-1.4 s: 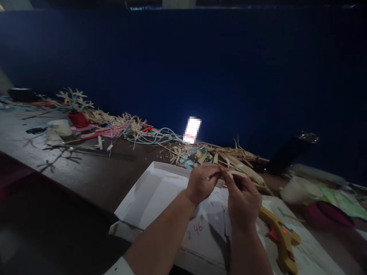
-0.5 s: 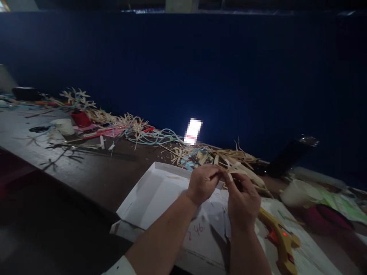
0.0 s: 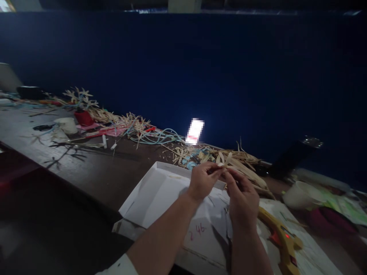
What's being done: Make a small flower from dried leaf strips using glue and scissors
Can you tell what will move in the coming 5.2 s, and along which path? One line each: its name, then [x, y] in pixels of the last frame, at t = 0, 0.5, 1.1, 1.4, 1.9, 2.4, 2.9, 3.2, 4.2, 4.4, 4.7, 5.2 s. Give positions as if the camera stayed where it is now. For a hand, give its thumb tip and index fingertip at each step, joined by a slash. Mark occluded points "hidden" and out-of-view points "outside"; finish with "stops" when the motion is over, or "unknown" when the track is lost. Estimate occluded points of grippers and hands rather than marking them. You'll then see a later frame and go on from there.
small dried-leaf flower on a thin stem: [224, 169] [222, 171] [223, 169] [222, 170] [215, 156] [175, 143] [187, 150] [186, 150] [214, 163] [217, 166] [220, 170] [224, 171]
narrow dried leaf strip: hidden hidden hidden hidden hidden [179, 202] [179, 199] [202, 182] [234, 171] [235, 172] [229, 173] [231, 176]
left hand: [224, 169]/[223, 168] [227, 169]/[221, 169] [228, 169]/[224, 167] [227, 169]/[223, 169] [214, 159]/[212, 160] [179, 145]/[176, 145] [188, 153]/[186, 152] [187, 152]/[185, 152] [214, 165]/[210, 166] [217, 168]/[214, 170] [219, 173]/[219, 172] [220, 175]/[222, 172]
right hand: [228, 174]/[229, 168] [222, 174]/[221, 170] [223, 174]/[222, 173] [222, 174]/[221, 174] [223, 172]/[222, 169] [207, 176]/[204, 175] [180, 192]/[181, 193] [205, 176]/[202, 176] [230, 172]/[229, 172] stops

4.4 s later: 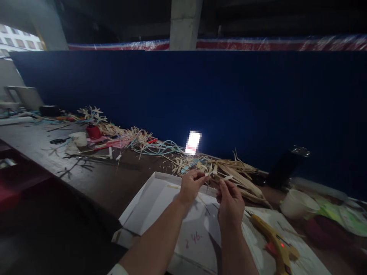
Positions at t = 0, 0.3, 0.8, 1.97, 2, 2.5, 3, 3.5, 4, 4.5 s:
small dried-leaf flower on a thin stem: [210, 173] [213, 178] [216, 179] [212, 175] [212, 175] [214, 176] [214, 180] stops
left hand: [210, 175]/[207, 177] [212, 180]/[212, 179] [212, 182]/[214, 179] [211, 178]/[210, 176] [211, 178]/[210, 177] [215, 181]/[213, 179] stops

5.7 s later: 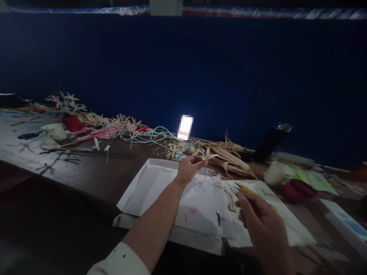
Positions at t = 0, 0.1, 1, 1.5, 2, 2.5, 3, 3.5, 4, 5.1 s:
yellow hot glue gun: [258, 199] [258, 199] [266, 194] [255, 185] [246, 176] [241, 177] [240, 178] [240, 178] hidden [258, 196]
right hand: [239, 194]/[239, 196] [256, 208]/[258, 211] [259, 206]/[262, 216] [245, 197]/[251, 213] [239, 191]/[243, 207] [232, 190]/[232, 192] [229, 188]/[229, 188] [228, 187]/[231, 191] unknown

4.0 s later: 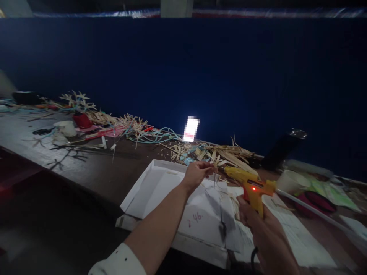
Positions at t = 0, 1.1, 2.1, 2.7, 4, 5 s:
yellow hot glue gun: hidden [269, 207] [268, 215] stops

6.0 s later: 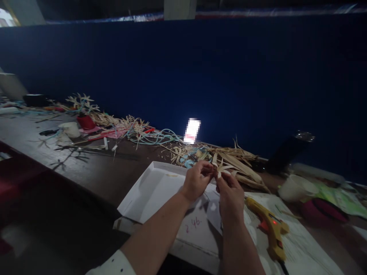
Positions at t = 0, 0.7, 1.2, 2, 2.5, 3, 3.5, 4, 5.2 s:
small dried-leaf flower on a thin stem: [217, 168] [214, 172] [209, 172] [210, 172] [210, 173] [210, 172] [209, 172] [212, 172] [219, 174]
left hand: [214, 173]/[212, 168] [204, 158]/[206, 162] [206, 162]/[202, 167] [205, 161]/[202, 166] [205, 158]/[207, 165] [207, 165]/[204, 171] [208, 165]/[204, 171] [203, 161]/[202, 159] [222, 185]/[224, 183]
right hand: [217, 173]/[217, 172] [215, 176]/[214, 174] [211, 175]/[211, 175] [213, 177]/[213, 175] [213, 177]/[213, 175] [212, 177]/[212, 173] [212, 177]/[210, 177] [215, 177]/[214, 176] [218, 178]/[216, 179]

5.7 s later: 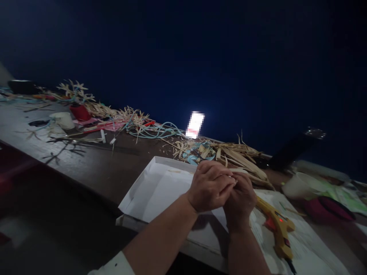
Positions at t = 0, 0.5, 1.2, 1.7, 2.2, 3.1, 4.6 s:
small dried-leaf flower on a thin stem: [229, 172] [228, 171] [225, 170] [220, 171] [219, 170] [215, 171] [230, 165]
left hand: [235, 185]/[235, 182] [215, 160]/[214, 163] [217, 160]/[217, 166] [217, 160]/[216, 164] [216, 161]/[215, 165] [216, 167]/[214, 168] [223, 176]/[224, 175]
right hand: [226, 176]/[224, 177] [228, 173]/[227, 173] [228, 174]/[224, 174] [222, 175]/[219, 174] [221, 175]/[218, 175] [214, 177]/[210, 173] [227, 170]/[224, 171]

